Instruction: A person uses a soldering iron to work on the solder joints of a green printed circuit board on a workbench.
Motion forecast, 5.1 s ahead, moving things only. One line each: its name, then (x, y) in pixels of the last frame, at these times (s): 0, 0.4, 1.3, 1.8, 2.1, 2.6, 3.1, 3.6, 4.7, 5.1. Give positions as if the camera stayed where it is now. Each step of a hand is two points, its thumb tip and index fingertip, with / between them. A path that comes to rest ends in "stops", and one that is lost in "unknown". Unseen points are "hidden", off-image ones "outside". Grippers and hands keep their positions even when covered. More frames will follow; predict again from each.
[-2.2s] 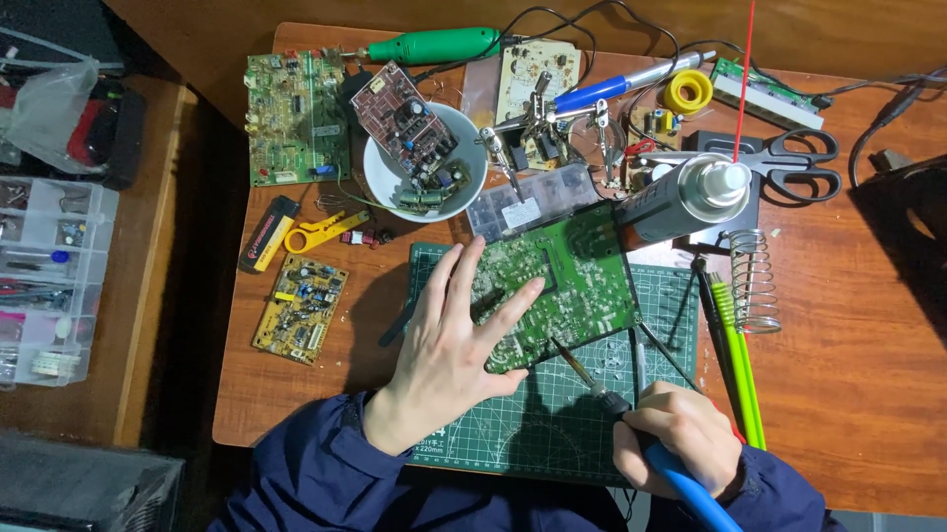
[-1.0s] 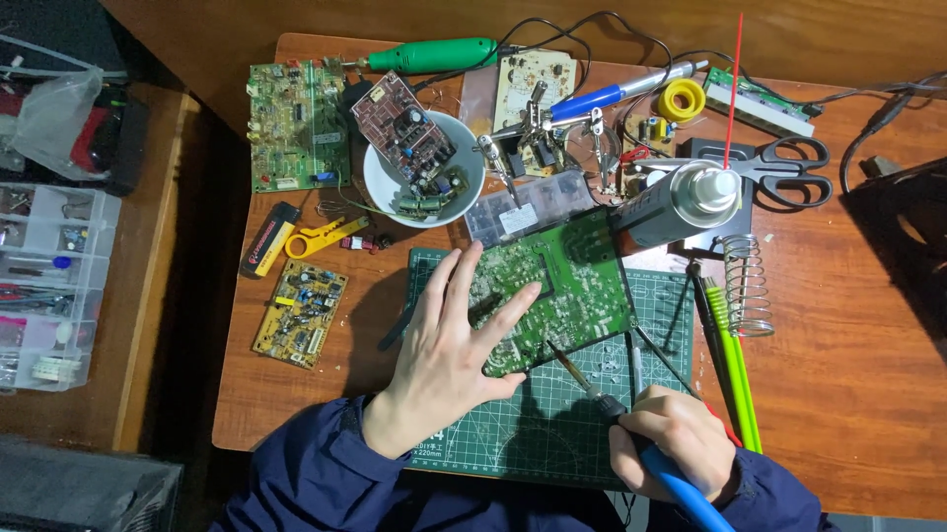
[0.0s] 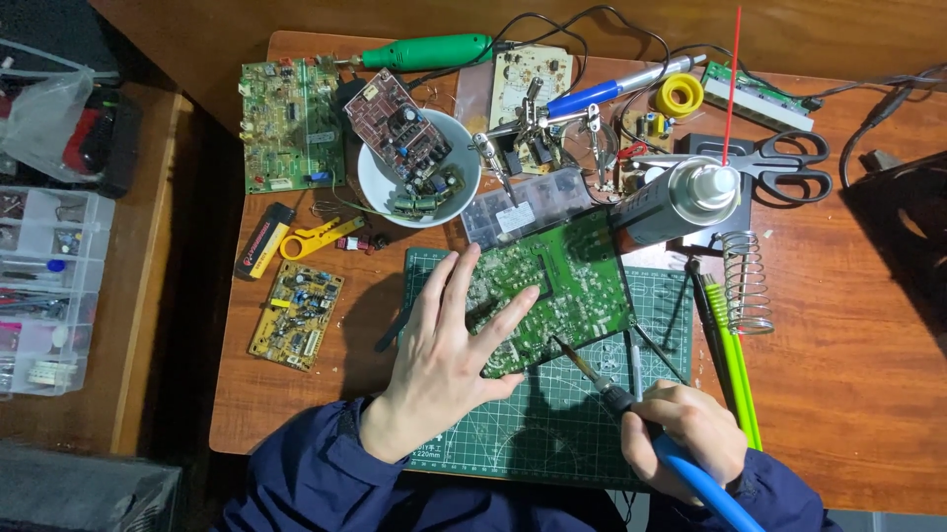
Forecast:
right hand: (628, 414)/(634, 405) (631, 415)/(630, 419) (628, 416)/(626, 419) (629, 416)/(632, 409) (624, 418)/(626, 433) (623, 419)/(624, 432) (632, 414)/(641, 404) (629, 414)/(628, 414) (622, 417)/(625, 428) (633, 413)/(641, 401)

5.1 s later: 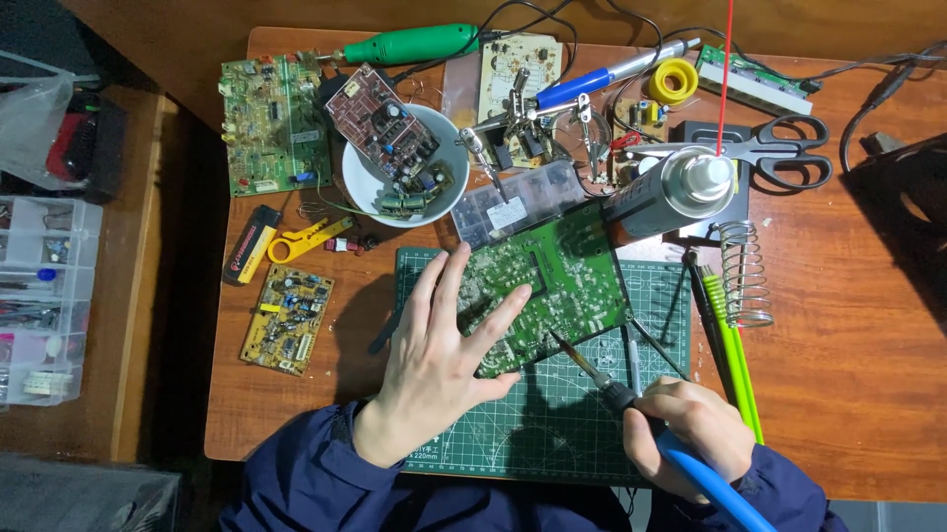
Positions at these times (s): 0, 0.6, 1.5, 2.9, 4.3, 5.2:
right hand: (630, 411)/(638, 399) (626, 413)/(631, 410) (621, 414)/(624, 415) (629, 410)/(635, 400) (626, 412)/(629, 417) (642, 407)/(651, 404)

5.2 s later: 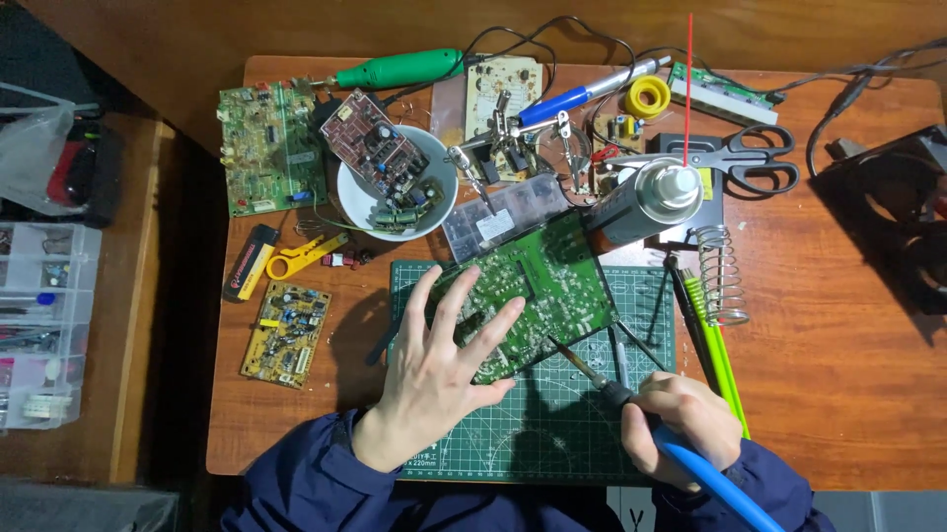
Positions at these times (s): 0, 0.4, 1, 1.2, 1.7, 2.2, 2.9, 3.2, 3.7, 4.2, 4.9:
blue-handled soldering iron: (653, 427) (653, 426) (654, 424) (648, 426) (633, 429) (634, 430) (663, 458) (669, 474) (665, 462) (641, 433) (638, 427)
right hand: (628, 405)/(637, 402) (630, 407)/(635, 401) (631, 406)/(638, 400) (627, 412)/(634, 405) (607, 412)/(614, 412) (608, 414)/(613, 405) (643, 438)/(646, 449) (638, 454)/(647, 470) (640, 437)/(644, 453) (620, 418)/(623, 412) (616, 413)/(621, 406)

